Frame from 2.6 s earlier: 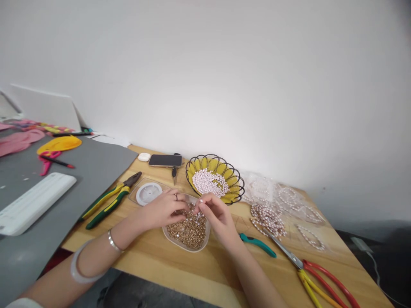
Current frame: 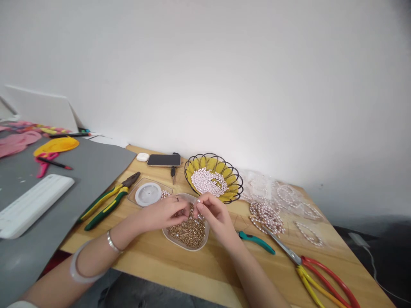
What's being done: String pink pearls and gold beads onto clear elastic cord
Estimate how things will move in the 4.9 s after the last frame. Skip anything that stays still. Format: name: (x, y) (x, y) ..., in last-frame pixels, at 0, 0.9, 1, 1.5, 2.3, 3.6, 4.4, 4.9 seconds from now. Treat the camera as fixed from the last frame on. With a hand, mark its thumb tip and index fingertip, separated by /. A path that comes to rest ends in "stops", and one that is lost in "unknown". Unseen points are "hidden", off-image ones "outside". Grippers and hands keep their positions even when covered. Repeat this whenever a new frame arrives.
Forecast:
clear elastic cord with pearls and gold beads: (198, 203) (198, 203) (198, 204) (196, 214) (193, 216) (193, 217) (193, 211) (199, 204)
left hand: (186, 218)/(188, 218) (188, 217)/(191, 219) (187, 213)/(192, 214) (182, 197)/(186, 186) (183, 201)/(188, 188) (184, 202)/(188, 189) (182, 196)/(189, 189) (184, 215)/(185, 213)
right hand: (197, 202)/(199, 211) (198, 202)/(200, 211) (197, 204)/(198, 212) (194, 214)/(201, 223) (191, 216)/(200, 225) (191, 218)/(200, 225) (192, 211)/(194, 220) (199, 205)/(199, 213)

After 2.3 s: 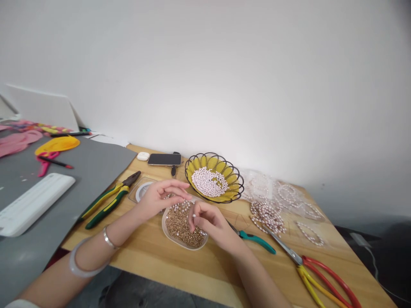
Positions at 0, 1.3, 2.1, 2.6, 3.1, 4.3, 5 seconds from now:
clear elastic cord with pearls and gold beads: (194, 216) (194, 216) (193, 210) (199, 204) (199, 204) (194, 213) (194, 212)
left hand: (183, 200)/(188, 188) (184, 201)/(189, 188) (183, 195)/(189, 188) (184, 214)/(185, 212) (185, 215)/(185, 212) (184, 195)/(186, 195) (184, 197)/(186, 197)
right hand: (192, 215)/(200, 224) (191, 217)/(200, 225) (193, 211)/(195, 219) (200, 204)/(200, 213) (199, 204)/(200, 213) (191, 213)/(197, 222) (190, 212)/(197, 221)

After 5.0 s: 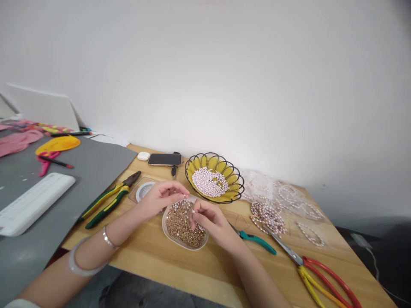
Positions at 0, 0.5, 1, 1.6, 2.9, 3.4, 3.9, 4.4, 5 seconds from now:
clear elastic cord with pearls and gold beads: (194, 212) (193, 212) (194, 211) (202, 200) (200, 203) (195, 213) stops
left hand: (184, 197)/(186, 197) (184, 197)/(187, 196) (185, 199)/(187, 199) (185, 200)/(190, 201) (190, 204)/(188, 204) (184, 196)/(181, 201) (187, 199)/(185, 203) (186, 195)/(184, 195) (184, 197)/(185, 193)
right hand: (191, 212)/(197, 221) (191, 212)/(197, 222) (193, 212)/(197, 222) (202, 202)/(202, 211) (199, 205)/(202, 215) (194, 213)/(200, 223) stops

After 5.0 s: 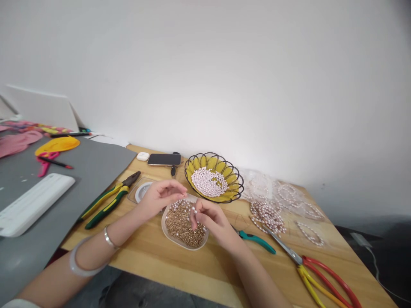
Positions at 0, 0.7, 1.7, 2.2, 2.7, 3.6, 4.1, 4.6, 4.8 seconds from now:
clear elastic cord with pearls and gold beads: (195, 210) (195, 210) (194, 210) (196, 205) (201, 199) (200, 200) (198, 203) (195, 208) (195, 207)
right hand: (193, 212)/(199, 222) (193, 212)/(200, 222) (194, 211)/(200, 222) (197, 208)/(197, 216) (202, 202)/(202, 212) (200, 202)/(201, 212) (196, 204)/(200, 214) (193, 210)/(200, 220) (193, 209)/(201, 219)

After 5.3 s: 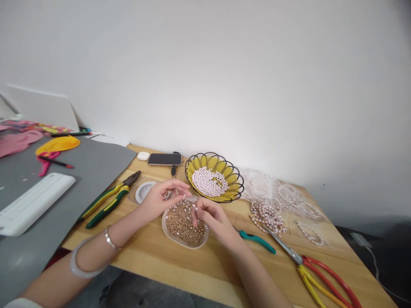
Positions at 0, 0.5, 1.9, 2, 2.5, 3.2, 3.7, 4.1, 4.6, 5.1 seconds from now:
clear elastic cord with pearls and gold beads: (195, 207) (195, 207) (194, 206) (194, 206) (196, 201) (202, 197) (200, 197) (201, 197) (195, 210) (192, 214)
left hand: (183, 196)/(188, 189) (186, 196)/(191, 191) (185, 203)/(189, 188) (184, 202)/(188, 188) (183, 194)/(188, 193) (173, 228)/(173, 224) (175, 227)/(174, 228) (177, 217)/(177, 220) (182, 205)/(180, 205) (182, 204)/(184, 204)
right hand: (194, 208)/(201, 218) (193, 208)/(199, 219) (195, 208)/(199, 219) (195, 209)/(199, 219) (198, 206)/(197, 215) (203, 201)/(203, 210) (201, 201)/(201, 210) (202, 201)/(202, 211) (195, 213)/(200, 224) (193, 217)/(200, 226)

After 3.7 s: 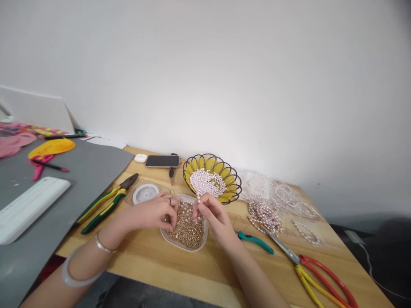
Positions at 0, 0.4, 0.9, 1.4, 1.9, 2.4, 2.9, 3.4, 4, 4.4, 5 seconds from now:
clear elastic cord with pearls and gold beads: (198, 199) (199, 199) (193, 213) (190, 216) (189, 216) (189, 216) (189, 216) (189, 215) (189, 215) (189, 214) (189, 210)
left hand: (173, 230)/(172, 231) (176, 220)/(175, 223) (180, 207)/(179, 207) (180, 206)/(182, 207) (179, 206)/(184, 207) (180, 205)/(185, 207) (180, 205)/(185, 207) (180, 204)/(184, 206) (180, 205)/(184, 207) (180, 204)/(185, 207) (178, 196)/(187, 199)
right hand: (199, 204)/(199, 213) (200, 203)/(201, 213) (193, 216)/(198, 227) (191, 220)/(198, 229) (189, 219)/(197, 228) (190, 218)/(197, 227) (190, 218)/(197, 227) (190, 218)/(197, 227) (190, 217)/(197, 227) (190, 217)/(197, 226) (190, 215)/(193, 223)

